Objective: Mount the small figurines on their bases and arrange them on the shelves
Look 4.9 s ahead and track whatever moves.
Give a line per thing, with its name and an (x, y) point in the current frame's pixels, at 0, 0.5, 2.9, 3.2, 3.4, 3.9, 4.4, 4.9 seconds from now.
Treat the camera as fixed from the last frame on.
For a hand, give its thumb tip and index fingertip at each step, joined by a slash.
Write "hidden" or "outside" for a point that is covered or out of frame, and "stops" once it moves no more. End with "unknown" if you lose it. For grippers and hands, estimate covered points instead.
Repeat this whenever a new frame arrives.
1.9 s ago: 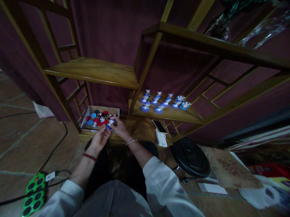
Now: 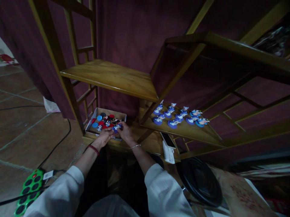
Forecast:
white figurine on purple base: (116, 128) (116, 127) (115, 131) (115, 131) (115, 129) (116, 126) (119, 128) (133, 140)
right hand: (118, 129)/(118, 124) (118, 128)/(116, 124) (117, 131)/(115, 129) (117, 131)/(115, 129) (117, 130)/(116, 127) (117, 128)/(117, 124) (120, 131)/(120, 126) (132, 142)/(132, 137)

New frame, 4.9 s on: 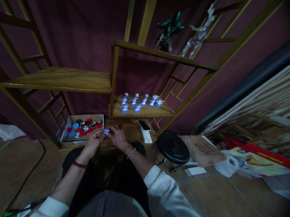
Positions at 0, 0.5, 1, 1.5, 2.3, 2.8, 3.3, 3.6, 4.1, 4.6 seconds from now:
white figurine on purple base: (106, 131) (120, 133) (136, 129) (151, 120) (154, 109) (150, 107) stops
left hand: (107, 135)/(106, 131) (121, 137)/(121, 132) (137, 134)/(136, 128) (151, 124)/(151, 118) (155, 120)/(154, 112) (156, 118)/(149, 110) (154, 119)/(146, 110) stops
right hand: (106, 134)/(106, 129) (121, 135)/(120, 130) (135, 133)/(136, 126) (151, 126)/(149, 119) (152, 113)/(151, 109) (150, 111)/(149, 106) stops

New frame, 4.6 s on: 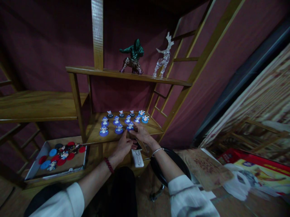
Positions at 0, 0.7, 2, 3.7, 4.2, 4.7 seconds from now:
left hand: (134, 142)/(127, 130) (133, 144)/(128, 131) (130, 147)/(127, 133) (66, 166)/(71, 163) (44, 168)/(49, 165) (49, 163)/(49, 163)
right hand: (130, 131)/(129, 123) (129, 127)/(128, 122) (131, 128)/(131, 120) (66, 164)/(61, 164) (65, 164)/(61, 162) (66, 161)/(63, 159)

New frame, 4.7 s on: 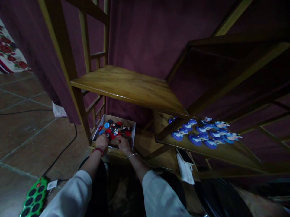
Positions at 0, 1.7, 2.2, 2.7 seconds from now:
white and blue figurine: (108, 136) (112, 133) (115, 135) (118, 138)
right hand: (118, 141)/(116, 138) (113, 132)/(112, 128) (116, 135)/(117, 131) (118, 138)/(118, 133)

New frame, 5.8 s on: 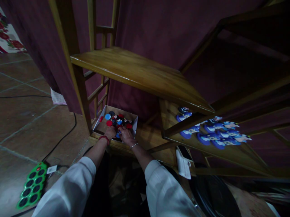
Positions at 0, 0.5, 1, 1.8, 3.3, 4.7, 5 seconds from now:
white and blue figurine: (118, 134) (117, 135) (117, 135) (118, 135) (120, 131) (124, 136) (124, 136)
left hand: (116, 133)/(116, 132) (115, 133)/(116, 131) (116, 133)/(117, 132) (116, 132)/(117, 130) (116, 132)/(117, 131) (123, 138)/(123, 136) (124, 138)/(123, 136)
right hand: (120, 135)/(118, 131) (120, 133)/(117, 131) (120, 133)/(118, 133) (120, 134)/(118, 131) (122, 133)/(119, 130) (125, 138)/(124, 137) (125, 138)/(124, 136)

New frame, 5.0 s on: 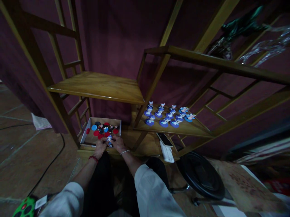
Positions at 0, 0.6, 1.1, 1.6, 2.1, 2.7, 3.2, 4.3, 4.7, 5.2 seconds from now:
white and blue figurine: (110, 140) (110, 140) (109, 140) (110, 140) (109, 138) (112, 136) (116, 139) (129, 145) (136, 148) (152, 153)
left hand: (109, 141)/(108, 140) (108, 141)/(108, 139) (108, 141)/(107, 140) (110, 140)/(107, 139) (111, 140)/(111, 137) (113, 135)/(112, 134) (116, 137)/(115, 137) (131, 151)/(129, 145) (137, 155)/(135, 148) (153, 160)/(151, 150)
right hand: (111, 141)/(109, 139) (111, 140)/(109, 137) (111, 140)/(109, 137) (112, 139)/(110, 139) (110, 138)/(109, 132) (112, 137)/(110, 133) (116, 140)/(114, 133) (130, 147)/(128, 138) (137, 153)/(137, 141) (153, 162)/(150, 151)

